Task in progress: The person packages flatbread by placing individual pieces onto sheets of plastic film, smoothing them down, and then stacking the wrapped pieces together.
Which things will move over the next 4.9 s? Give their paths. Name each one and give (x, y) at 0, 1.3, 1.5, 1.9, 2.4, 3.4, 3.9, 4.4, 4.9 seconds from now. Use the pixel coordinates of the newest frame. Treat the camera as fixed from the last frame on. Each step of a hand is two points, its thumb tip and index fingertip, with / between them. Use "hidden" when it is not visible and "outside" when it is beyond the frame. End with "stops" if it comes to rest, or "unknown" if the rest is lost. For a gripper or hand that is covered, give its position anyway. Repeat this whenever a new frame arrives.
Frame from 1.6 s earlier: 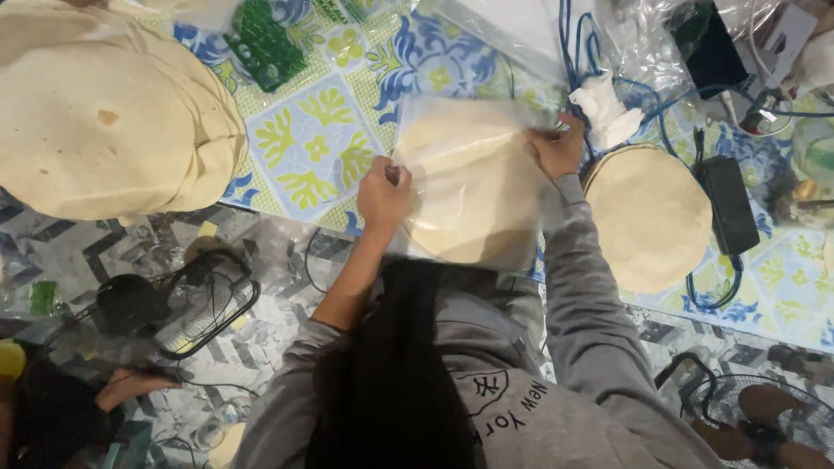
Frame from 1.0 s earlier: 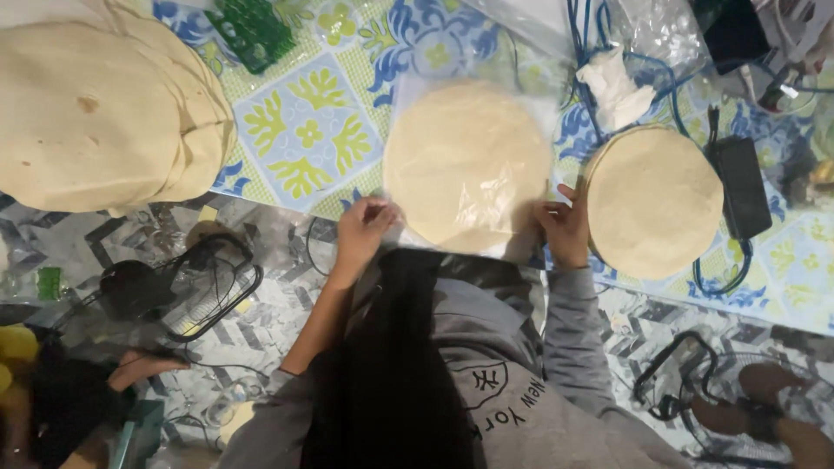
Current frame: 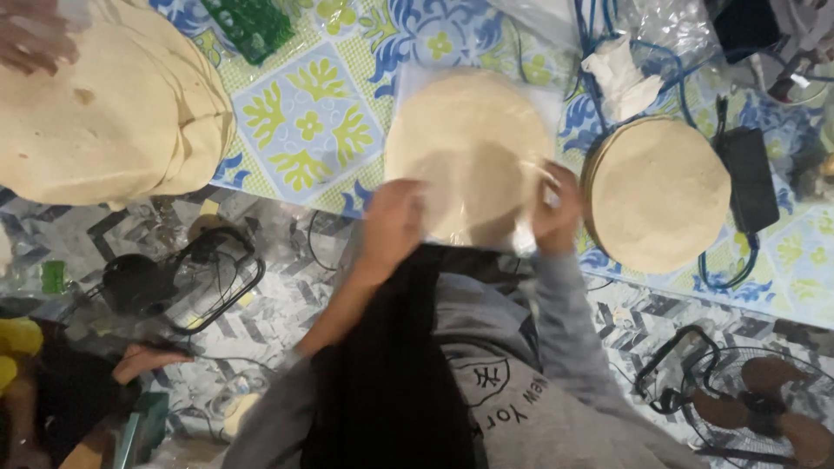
round flatbread: (659, 194) (659, 194) (659, 194) (664, 206) (666, 209) (563, 218) (506, 222) (474, 162) (474, 165)
left hand: (419, 209)/(419, 194) (392, 202)/(395, 194) (393, 202)/(395, 197) (393, 202)/(396, 197) (393, 204)/(395, 199) (407, 210)/(395, 194) (426, 220)/(426, 208) (413, 182)/(401, 172) (416, 196)/(400, 186)
right hand: (532, 179)/(536, 163) (600, 204)/(611, 187) (598, 206)/(608, 199) (595, 219)/(602, 206) (599, 222)/(601, 210) unknown

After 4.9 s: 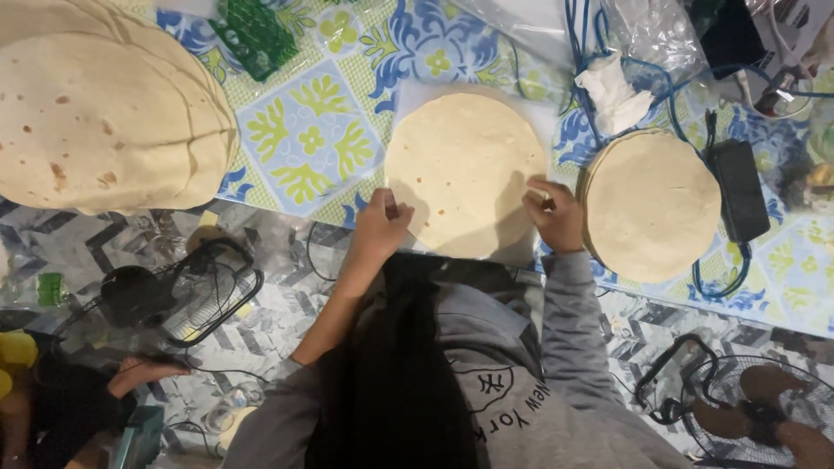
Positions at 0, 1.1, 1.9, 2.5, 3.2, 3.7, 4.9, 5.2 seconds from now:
round flatbread: (465, 176) (470, 158) stops
clear plastic sheet: hidden outside (489, 148) (476, 161) (475, 162) (472, 162) (470, 151) (466, 148)
left hand: (409, 208)/(393, 199) (389, 189)/(387, 180) (448, 150)/(440, 145) (414, 163)/(409, 161) (403, 163)/(371, 141) (389, 219)/(377, 207) (401, 154)/(386, 124) (384, 141)/(379, 131)
right hand: (527, 200)/(530, 185) outside (562, 176)/(567, 176) (546, 187)/(548, 188) (548, 188)/(550, 187) (534, 238)/(542, 224) (467, 135)/(476, 110) (488, 127)/(495, 119)

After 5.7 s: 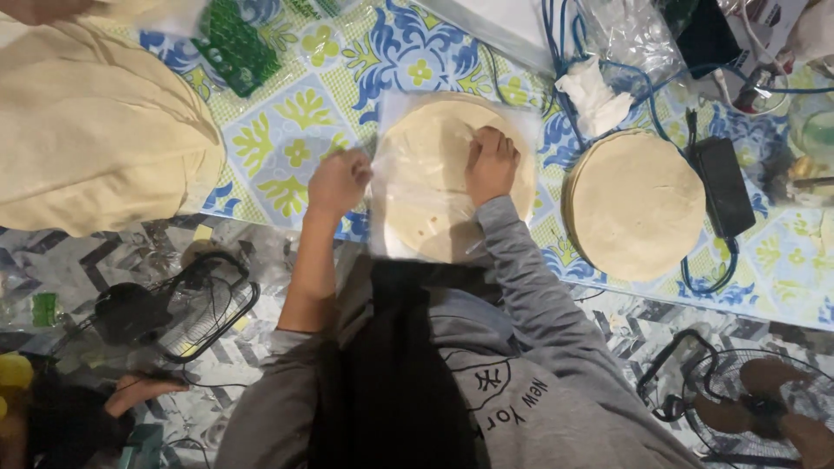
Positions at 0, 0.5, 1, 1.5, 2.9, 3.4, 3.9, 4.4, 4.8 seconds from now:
left hand: (371, 179)/(367, 166) (385, 105)/(359, 94) (395, 184)/(386, 174) (382, 234)/(372, 225) (449, 249)/(446, 241) (434, 160)/(417, 127) (336, 131)/(337, 122) (345, 136)/(346, 126) (347, 137)/(347, 127)
right hand: (475, 143)/(480, 135) (541, 136)/(557, 121) (540, 132)/(559, 126) (530, 239)/(537, 233) (436, 146)/(433, 123) (506, 155)/(513, 135) (572, 236)/(588, 223) (580, 239)/(585, 236) (619, 234)/(618, 225)

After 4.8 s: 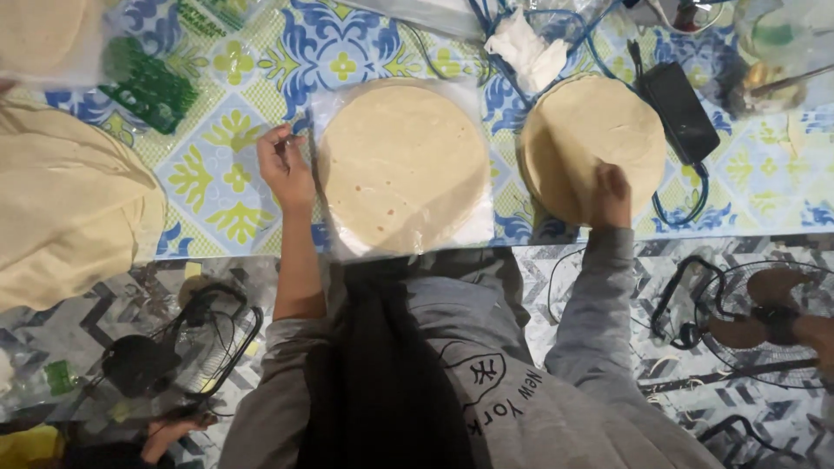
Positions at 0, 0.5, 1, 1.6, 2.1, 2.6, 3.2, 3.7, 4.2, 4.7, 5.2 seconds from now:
round flatbread: (602, 150) (596, 155) (667, 177) (467, 279) (400, 144) stops
clear plastic sheet: hidden hidden hidden hidden hidden hidden (395, 28) (370, 155) (425, 139) (401, 149) (396, 141)
clear plastic sheet: hidden hidden hidden hidden hidden hidden hidden hidden (422, 136) (410, 142) outside
left hand: (290, 144)/(286, 133) (360, 157)/(362, 151) (529, 253)/(541, 241) (396, 242)/(396, 221) (331, 169)/(322, 156) (317, 170)/(291, 149) (299, 168)/(292, 156) (382, 190)/(372, 187) (359, 193)/(360, 190) (384, 193)/(385, 191) (374, 187)/(369, 179)
right hand: (590, 176)/(587, 167) (557, 181)/(564, 174) (664, 188)/(654, 191) (553, 219)/(545, 220) (462, 132)/(467, 118) (442, 45)/(441, 17) (450, 38)/(456, 52) (410, 180)/(414, 156) (476, 151)/(503, 122) (398, 198)/(394, 185) outside

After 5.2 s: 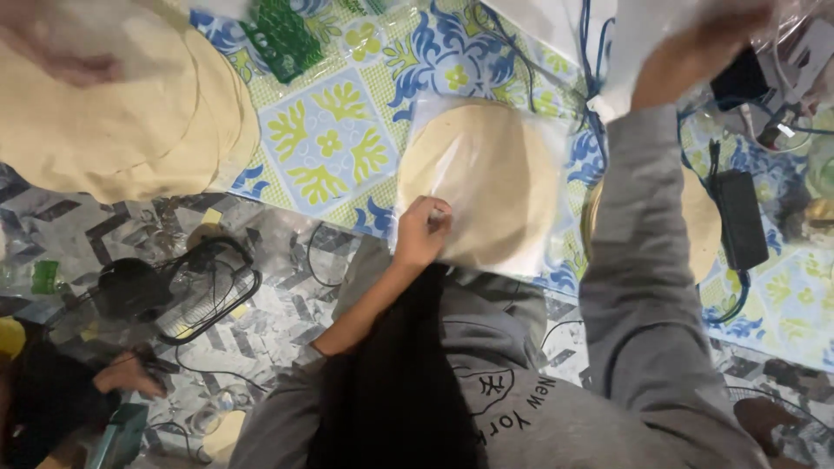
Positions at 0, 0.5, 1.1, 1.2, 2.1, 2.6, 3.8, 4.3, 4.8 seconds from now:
clear plastic sheet: (658, 46) (631, 106) stops
round flatbread: (684, 221) (684, 221) (684, 221) (684, 221) (684, 221) (684, 221) (684, 221) (684, 221) (665, 243)
left hand: (449, 219)/(447, 210) (412, 218)/(411, 176) (422, 154)/(431, 136) (420, 146)/(432, 128) (405, 237)/(399, 230) (419, 237)/(420, 224) (474, 145)/(469, 113) (381, 171)/(372, 139) (379, 172)/(371, 146)
right hand: (672, 22)/outside (562, 128)/(565, 110) (558, 166)/(560, 160) (567, 163)/(566, 159) (544, 261)/(559, 242) (568, 232)/(576, 225) (507, 135)/(517, 107) (563, 241)/(581, 222) (643, 259)/(643, 261)

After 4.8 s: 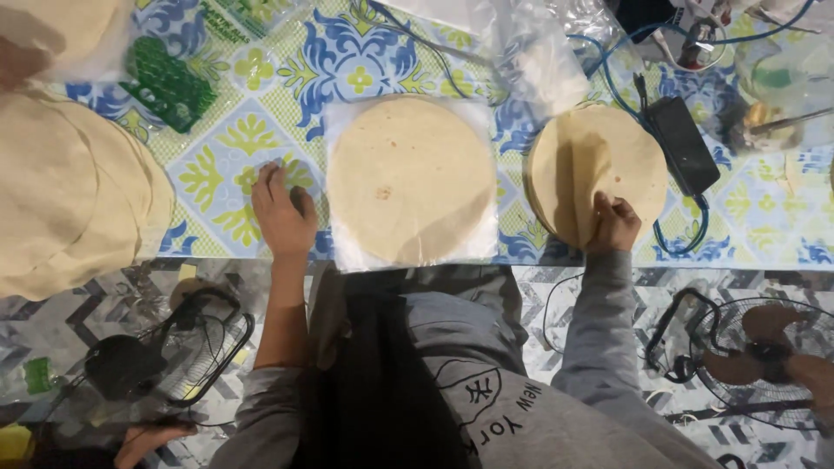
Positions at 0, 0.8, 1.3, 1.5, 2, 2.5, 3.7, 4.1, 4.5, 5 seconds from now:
clear plastic sheet: (541, 59) (541, 59) (541, 59) (541, 59) (541, 59) (541, 59) (524, 20) (435, 165) (409, 172) (406, 170)
round flatbread: (603, 177) (605, 177) (607, 179) (654, 199) (667, 240) (411, 187) (407, 172) stops
left hand: (298, 190)/(280, 168) (337, 192)/(336, 176) (538, 235)/(552, 215) (538, 238)/(554, 217) (537, 249)/(539, 212) (347, 206)/(339, 196) (343, 208)/(328, 200) (342, 197)/(330, 192) (356, 123)/(350, 112) (341, 164)/(328, 152)
right hand: (598, 196)/(598, 198) (564, 195)/(568, 188) (609, 200)/(613, 186) (737, 230)/(738, 223) (681, 296)/(680, 286) (481, 174)/(480, 153) (547, 71)/(558, 69) (495, 166)/(503, 169) (471, 188)/(484, 180) (482, 182)/(487, 179)

